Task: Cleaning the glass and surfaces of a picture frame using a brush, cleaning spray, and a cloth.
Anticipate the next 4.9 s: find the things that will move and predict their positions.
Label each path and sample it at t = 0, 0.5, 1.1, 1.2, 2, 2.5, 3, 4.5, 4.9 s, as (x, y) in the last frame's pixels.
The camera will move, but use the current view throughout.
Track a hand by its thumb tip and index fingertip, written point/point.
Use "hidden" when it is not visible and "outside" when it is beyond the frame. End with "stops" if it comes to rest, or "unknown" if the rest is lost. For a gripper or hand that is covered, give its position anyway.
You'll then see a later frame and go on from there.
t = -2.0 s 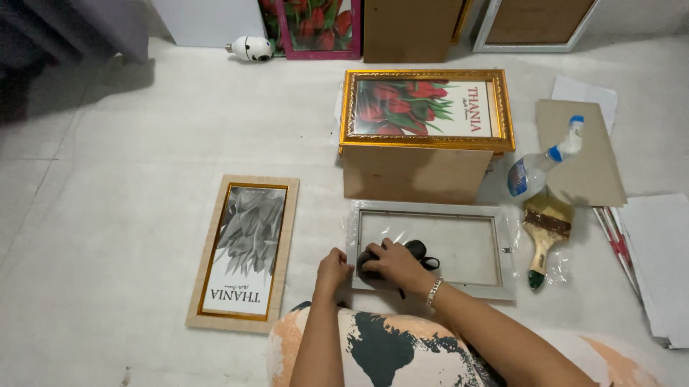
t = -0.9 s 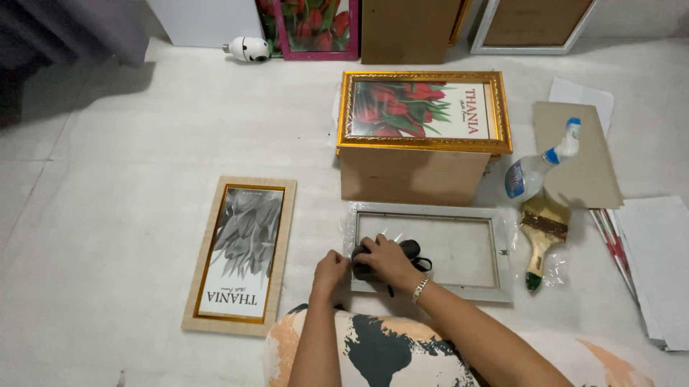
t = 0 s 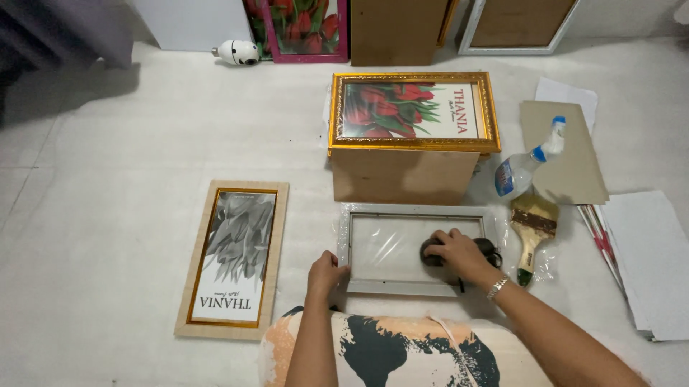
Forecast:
black cloth: (458, 253) (381, 249) (500, 249) (488, 248) (403, 242) (475, 245) (373, 244) (373, 244) (374, 238)
left hand: (349, 270)/(336, 266) (347, 272)/(335, 266) (348, 272)/(336, 266) (347, 272)/(336, 266) (347, 272)/(335, 266) (347, 274)/(334, 266) (346, 275)/(333, 266) (343, 273)/(333, 238) (343, 273)/(334, 238)
right hand: (445, 260)/(431, 255) (365, 253)/(356, 252) (494, 255)/(474, 250) (481, 256)/(463, 251) (390, 251)/(378, 245) (463, 248)/(453, 233) (355, 245)/(351, 229) (361, 244)/(355, 224) (360, 237)/(356, 220)

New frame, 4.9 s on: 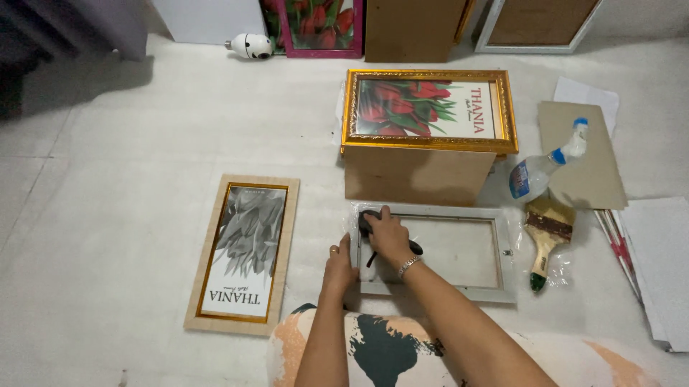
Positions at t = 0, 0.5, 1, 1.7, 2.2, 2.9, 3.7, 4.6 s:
black cloth: (386, 236) (454, 241) (474, 241) (401, 251) (502, 262) (407, 258) (428, 260) (509, 270)
left hand: (355, 271)/(346, 236) (355, 271)/(346, 237) (354, 271)/(346, 237) (356, 271)/(347, 238) (354, 271)/(347, 254) (355, 272)/(348, 256) stops
right hand: (372, 235)/(368, 218) (441, 239)/(436, 222) (471, 236)/(478, 228) (390, 247)/(380, 240) (486, 256)/(482, 243) (397, 265)/(383, 257) (415, 266)/(401, 260) (498, 274)/(480, 272)

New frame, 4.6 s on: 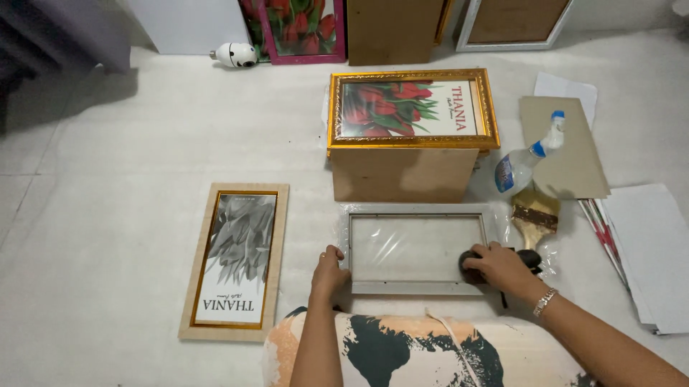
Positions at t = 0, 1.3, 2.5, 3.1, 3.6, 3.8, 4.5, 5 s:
black cloth: (496, 263) (466, 261) (514, 266) (392, 261) (409, 257) (449, 258) (418, 253) (445, 246)
right hand: (487, 268)/(469, 267) (457, 270)/(442, 263) (497, 273)/(489, 276) (375, 266)/(368, 269) (393, 265)/(388, 271) (434, 268)/(427, 273) (404, 263)/(391, 257) (433, 248)/(426, 231)

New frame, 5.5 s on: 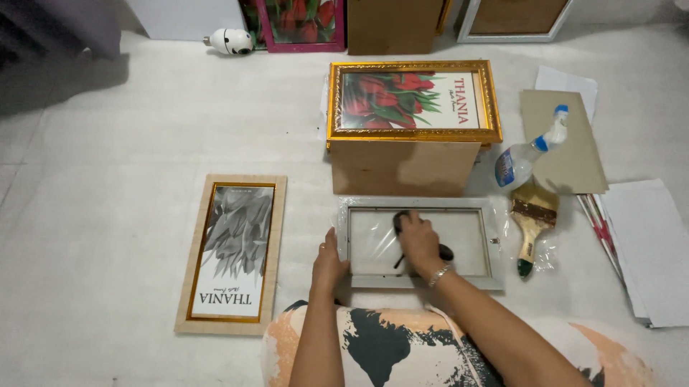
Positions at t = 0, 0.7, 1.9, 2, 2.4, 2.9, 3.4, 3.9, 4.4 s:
black cloth: (418, 238) (438, 235) (487, 250) (495, 250) (405, 246) (442, 251) (456, 256) (389, 247) (490, 259)
right hand: (405, 235)/(404, 221) (424, 234)/(419, 218) (469, 248)/(458, 237) (478, 248)/(473, 238) (387, 245)/(381, 239) (426, 256)/(416, 253) (439, 262)/(430, 259) (374, 253)/(368, 255) (470, 268)/(464, 269)

